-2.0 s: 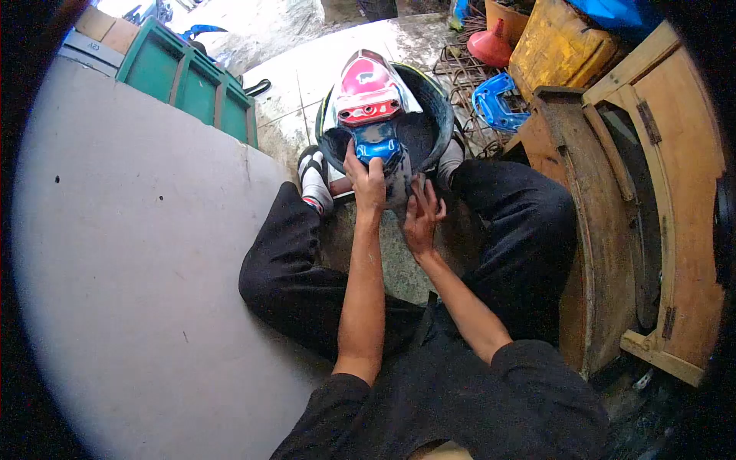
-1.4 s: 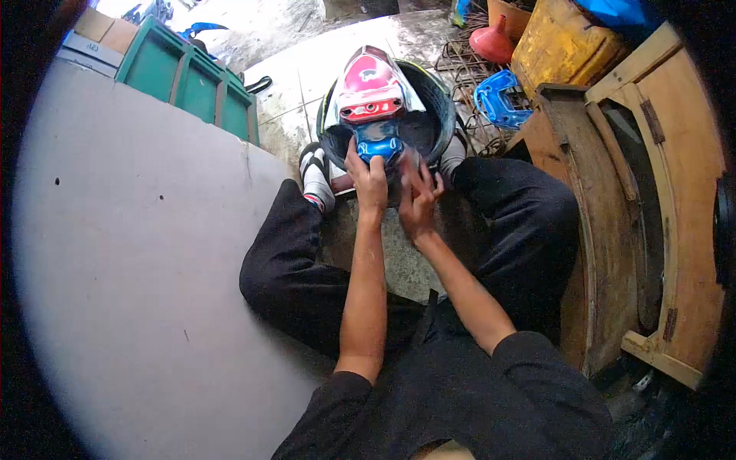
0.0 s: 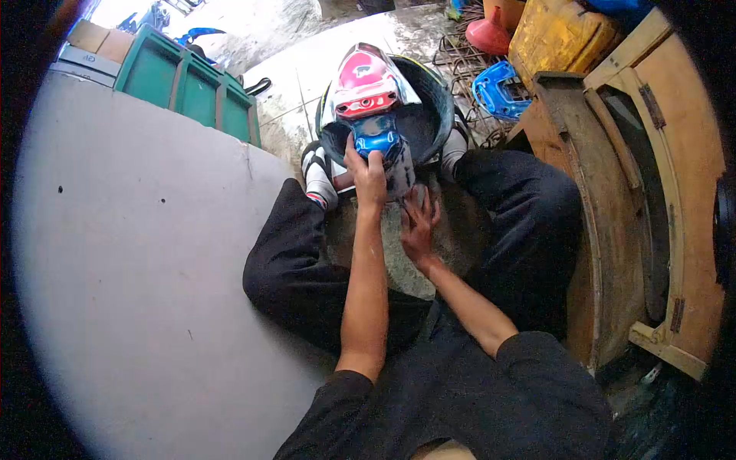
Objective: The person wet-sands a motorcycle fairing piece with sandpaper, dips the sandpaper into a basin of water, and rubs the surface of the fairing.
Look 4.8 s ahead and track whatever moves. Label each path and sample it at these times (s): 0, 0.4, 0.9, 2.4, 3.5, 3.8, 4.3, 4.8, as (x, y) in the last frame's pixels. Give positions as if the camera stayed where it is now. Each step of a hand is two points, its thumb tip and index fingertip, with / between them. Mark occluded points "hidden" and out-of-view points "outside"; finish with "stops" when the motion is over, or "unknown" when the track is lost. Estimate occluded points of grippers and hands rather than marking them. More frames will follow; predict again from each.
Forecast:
piece of sandpaper: (418, 195) (419, 179) (418, 178) (413, 170) (414, 164) (417, 173) (417, 172) (410, 185)

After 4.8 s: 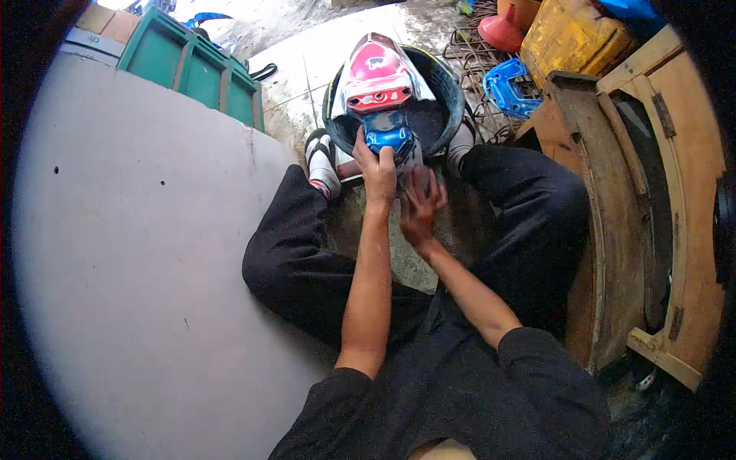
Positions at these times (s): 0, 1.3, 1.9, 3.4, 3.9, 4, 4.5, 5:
piece of sandpaper: (417, 176) (429, 172) (429, 169) (427, 160) (417, 162) (415, 156) (402, 172) (415, 159)
left hand: (384, 148)/(359, 130) (386, 146)/(358, 127) (387, 146)/(359, 129) (387, 144)/(357, 127) (388, 141)/(358, 127) (385, 135)/(359, 127) (374, 135)/(363, 126) unknown
right hand: (404, 193)/(407, 171) (420, 186)/(422, 166) (426, 178)/(426, 161) (421, 169)/(422, 152) (403, 181)/(408, 156) (398, 179)/(402, 153) (394, 194)/(388, 172) (401, 177)/(407, 150)

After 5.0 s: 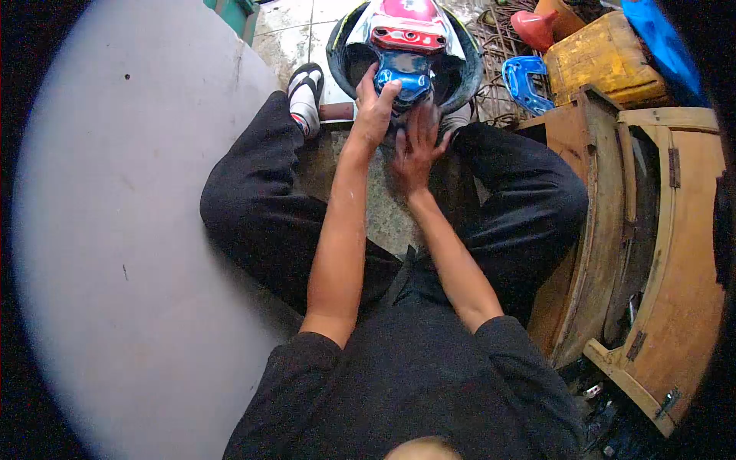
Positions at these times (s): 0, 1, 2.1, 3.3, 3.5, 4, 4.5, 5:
piece of sandpaper: (423, 115) (424, 107) (426, 105) (416, 114) (430, 100) (429, 96) (420, 109) (428, 108)
right hand: (402, 130)/(417, 104) (399, 123)/(418, 96) (406, 114)/(424, 92) (390, 126)/(408, 104) (412, 116)/(430, 103) (409, 111)/(425, 98) (406, 127)/(417, 105) (413, 125)/(420, 105)

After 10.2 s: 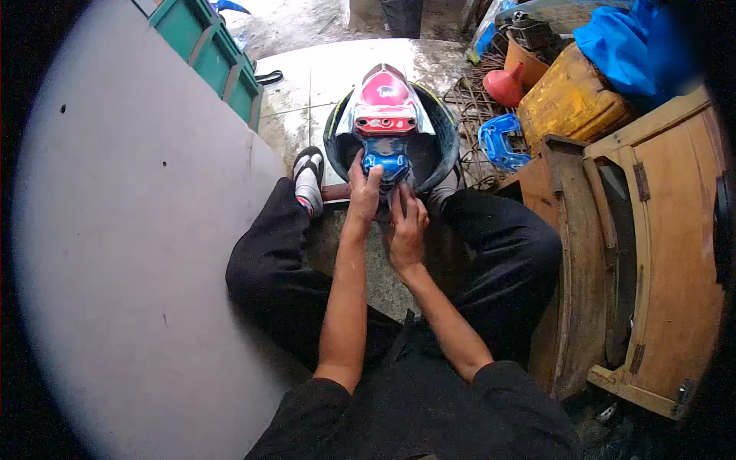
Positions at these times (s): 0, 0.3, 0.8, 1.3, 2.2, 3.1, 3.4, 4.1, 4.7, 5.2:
piece of sandpaper: (400, 191) (401, 188) (404, 187) (412, 173) (417, 162) (414, 163) (420, 177) (416, 166) (416, 153) (417, 169)
right hand: (396, 215)/(397, 189) (396, 209)/(401, 182) (396, 205)/(401, 181) (391, 188)/(406, 166) (413, 176)/(411, 155) (409, 176)/(405, 156) (402, 187)/(410, 164) (403, 175)/(415, 154) (409, 164)/(408, 144) (411, 181)/(409, 160)

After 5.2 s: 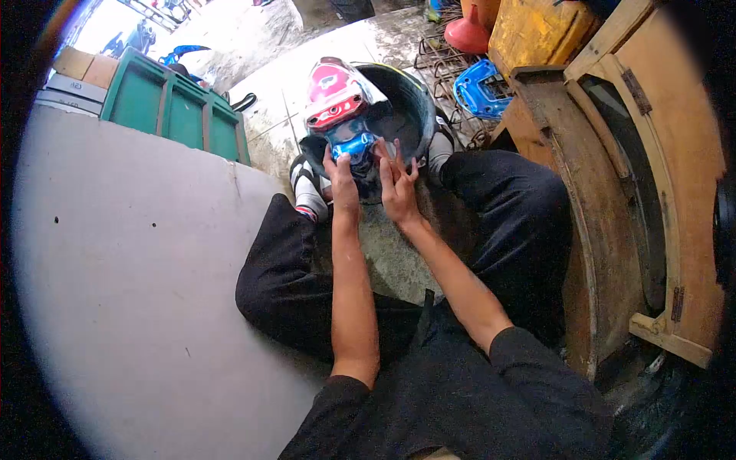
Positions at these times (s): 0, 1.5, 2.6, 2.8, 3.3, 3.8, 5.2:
red, white and blue motorcycle fairing: (343, 122) (348, 125) (331, 135) (328, 135) (336, 133) stops
piece of sandpaper: (385, 149) (378, 165) (295, 198) (325, 181) (340, 186) (333, 176) (329, 175)
left hand: (343, 151)/(332, 143) (343, 158)/(333, 146) (302, 190)/(293, 189) (335, 182)/(325, 177) (360, 184)/(341, 171) (364, 184)/(339, 171) (344, 180)/(331, 168)
right hand: (381, 163)/(375, 142) (371, 186)/(376, 161) (328, 148)/(324, 135) (322, 126)/(318, 99) (338, 122)/(334, 100) stops

